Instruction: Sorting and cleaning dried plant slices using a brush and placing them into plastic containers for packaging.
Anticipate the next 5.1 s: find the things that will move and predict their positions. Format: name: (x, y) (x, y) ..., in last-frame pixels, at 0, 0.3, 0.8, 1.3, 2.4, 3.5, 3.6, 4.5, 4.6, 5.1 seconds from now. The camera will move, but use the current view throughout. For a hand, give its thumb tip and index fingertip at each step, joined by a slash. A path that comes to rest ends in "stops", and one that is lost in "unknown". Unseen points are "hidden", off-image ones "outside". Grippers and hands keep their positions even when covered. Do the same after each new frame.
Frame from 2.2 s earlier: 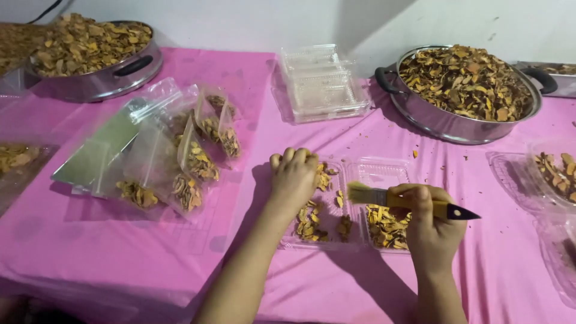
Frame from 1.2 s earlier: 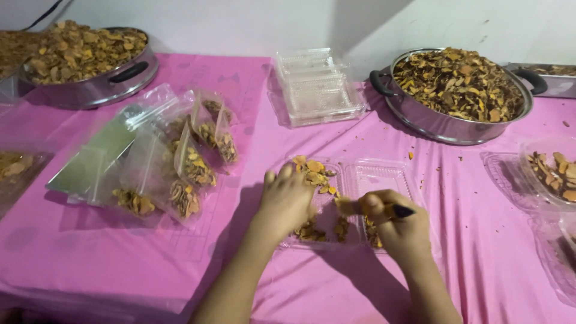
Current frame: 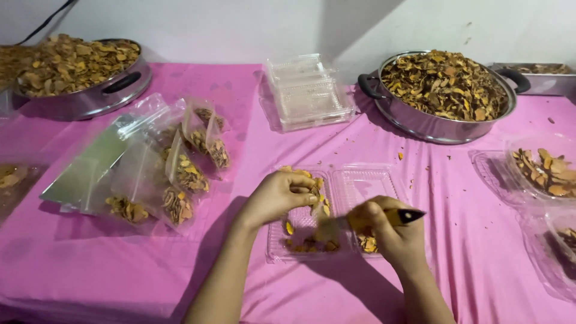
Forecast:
yellow-handled paintbrush with black tip: (369, 221) (367, 220) (384, 207) (381, 206) (394, 207) (380, 212) (380, 212) (384, 210) stops
dried plant slice: (316, 200) (314, 188) hidden hidden hidden hidden hidden hidden hidden hidden
left hand: (317, 201)/(320, 188) (316, 196)/(319, 188) (320, 220)/(319, 206) (310, 221)/(313, 219) (303, 224)/(310, 226) (269, 217)/(284, 220) (272, 222)/(283, 226) (296, 181)/(304, 174) (320, 206)/(319, 189) (322, 242)/(319, 246)
right hand: (369, 204)/(355, 214) (364, 203)/(351, 213) (386, 190)/(378, 204) (380, 188)/(372, 200) (398, 187)/(380, 205) (384, 199)/(368, 205) (383, 200)/(367, 202) (382, 194)/(370, 198) stops

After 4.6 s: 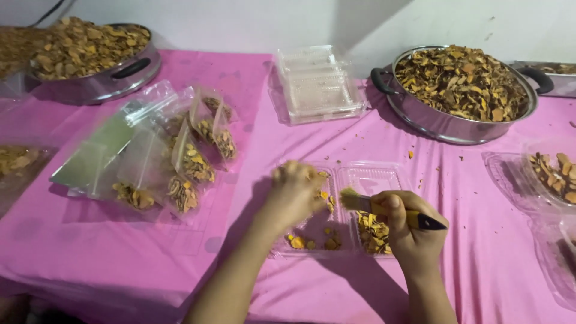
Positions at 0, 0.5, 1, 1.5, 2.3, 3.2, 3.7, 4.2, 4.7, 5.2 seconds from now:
yellow-handled paintbrush with black tip: (392, 211) (392, 213) (395, 214) (402, 213) (398, 205) (386, 204) (402, 203) (382, 212) (396, 204) (395, 206)
open clear clamshell container with dried slices: (344, 210) (344, 210) (344, 210) (344, 210) (344, 210) (344, 215) (343, 216) (343, 216) (343, 216) (334, 202)
dried plant slice: (332, 244) (332, 244) (333, 243) (328, 181) hidden hidden hidden hidden hidden hidden
left hand: (325, 204)/(324, 186) (325, 240)/(322, 244) (331, 245)/(320, 245) (328, 189)/(330, 182) (301, 248)/(296, 236) (330, 253)/(334, 247) (331, 232)/(337, 227) (322, 183)/(324, 176) (300, 251)/(296, 229) (296, 204)/(292, 221)
right hand: (393, 198)/(380, 199) (393, 198)/(380, 202) (395, 197)/(384, 204) (419, 204)/(400, 209) (401, 185)/(389, 198) (383, 185)/(375, 196) (412, 182)/(396, 199) (379, 198)/(369, 208) (403, 187)/(390, 201) (409, 200)/(393, 203)

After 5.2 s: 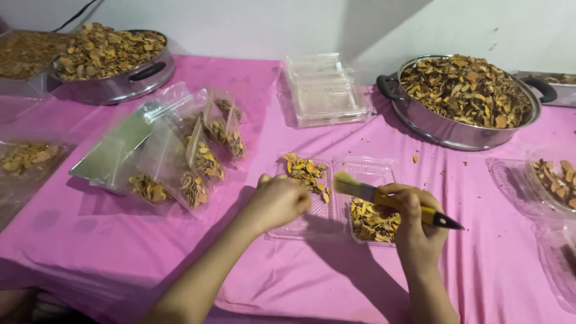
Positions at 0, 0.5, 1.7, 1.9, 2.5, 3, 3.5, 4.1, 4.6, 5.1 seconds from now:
yellow-handled paintbrush with black tip: (396, 202) (388, 205) (384, 210) (381, 208) (426, 158) (423, 170) (434, 169) (427, 170) (431, 170) (427, 183)
open clear clamshell container with dried slices: (337, 200) (339, 199) (339, 199) (339, 199) (339, 199) (339, 199) (339, 199) (322, 199) (314, 212) (316, 211)
left hand: (300, 201)/(296, 216) (330, 162)/(333, 158) (316, 187)/(309, 196) (317, 173)/(318, 174) (290, 176)/(293, 162) (333, 202)/(334, 196) (287, 179)/(285, 160) (328, 201)/(327, 186) (339, 229)/(338, 216) (347, 202)/(351, 193)
right hand: (409, 197)/(394, 200) (395, 193)/(379, 198) (393, 202)/(374, 207) (384, 198)/(371, 199) (436, 141)/(425, 149) (425, 150)/(414, 163) (441, 150)/(427, 160) (432, 152)/(422, 162) (434, 150)/(422, 161) (437, 164)/(420, 174)

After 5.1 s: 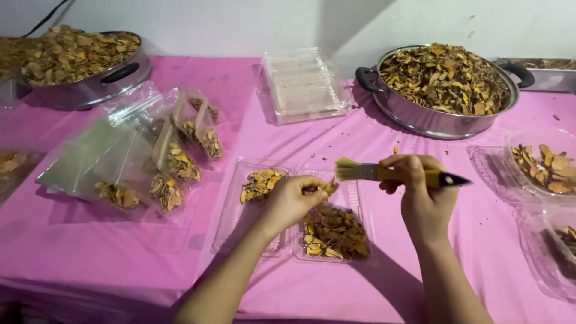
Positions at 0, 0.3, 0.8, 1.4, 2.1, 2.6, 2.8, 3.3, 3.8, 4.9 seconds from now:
yellow-handled paintbrush with black tip: (401, 175) (394, 186) (368, 201) (401, 175) (394, 183) (392, 183) (388, 182) (403, 175) (391, 186) (407, 175)
dried plant slice: (330, 188) (322, 180) (320, 176) (333, 177) hidden hidden hidden hidden hidden hidden
dried plant slice: hidden hidden hidden hidden (337, 176) (323, 169) hidden hidden hidden hidden
left hand: (326, 199)/(330, 190) (322, 190)/(322, 182) (317, 191)/(320, 182) (324, 186)/(323, 177) (335, 185)/(335, 178) (319, 177)/(323, 169) (317, 182)/(320, 161) (322, 217)/(316, 214) (322, 178)/(322, 183) (341, 226)/(337, 222)
right hand: (410, 155)/(395, 166) (400, 166)/(387, 185) (363, 184)/(357, 200) (403, 151)/(392, 168) (395, 166)/(384, 184) (393, 160)/(381, 178) (387, 157)/(380, 177) (406, 149)/(393, 169) (394, 162)/(383, 180) (415, 149)/(401, 169)

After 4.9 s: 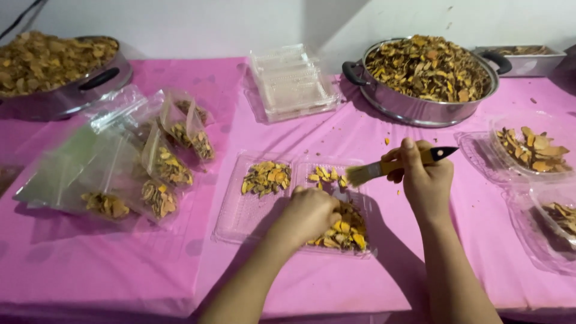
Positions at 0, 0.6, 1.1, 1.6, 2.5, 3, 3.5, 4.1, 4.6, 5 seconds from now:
yellow-handled paintbrush with black tip: (400, 164) (400, 211) (407, 222) (388, 217) (402, 164) (411, 175) (383, 198) (413, 182) (424, 175) (409, 168)
broad yellow dried plant slice: hidden hidden hidden hidden (318, 211) (328, 190) (323, 174) (329, 170) hidden hidden
left hand: (337, 220)/(332, 216) (335, 199)/(338, 197) (333, 193)/(339, 186) (326, 185)/(333, 177) (321, 190)/(315, 186) (330, 191)/(330, 185) (320, 175)/(323, 157) (321, 173)/(325, 160) (316, 192)/(319, 176) (311, 210)/(308, 211)
right hand: (405, 138)/(393, 159) (406, 196)/(388, 200) (409, 210)/(393, 208) (382, 201)/(376, 209) (403, 142)/(393, 158) (435, 153)/(408, 169) (382, 177)/(374, 199) (440, 172)/(413, 177) (449, 159)/(421, 168) (415, 147)/(401, 161)

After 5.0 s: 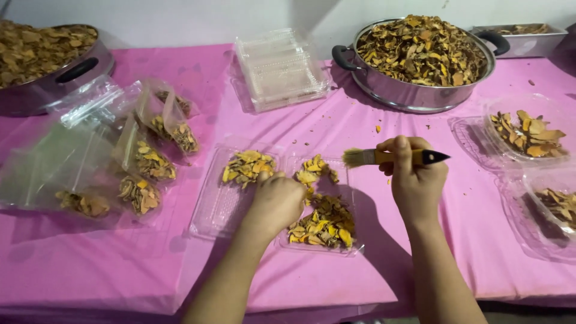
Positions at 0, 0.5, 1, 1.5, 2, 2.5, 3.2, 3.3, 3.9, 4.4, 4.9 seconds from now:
yellow-handled paintbrush with black tip: (395, 157) (392, 159) (380, 161) (376, 163) (375, 163) (377, 164) (384, 167) (383, 166) (388, 162) stops
left hand: (299, 203)/(297, 204) (306, 180)/(309, 171) (311, 203)/(311, 202) (325, 172)/(324, 179) (322, 191)/(326, 184) (327, 192)/(326, 194) (322, 166)/(327, 162) (310, 164)/(313, 160) (335, 212)/(330, 206) (325, 189)/(331, 179) (321, 195)/(329, 190)
right hand: (400, 135)/(387, 150) (389, 135)/(379, 150) (376, 139)/(370, 152) (371, 142)/(366, 156) (369, 144)/(363, 157) (373, 142)/(366, 156) (389, 144)/(377, 164) (389, 141)/(376, 161) (391, 137)/(377, 156) stops

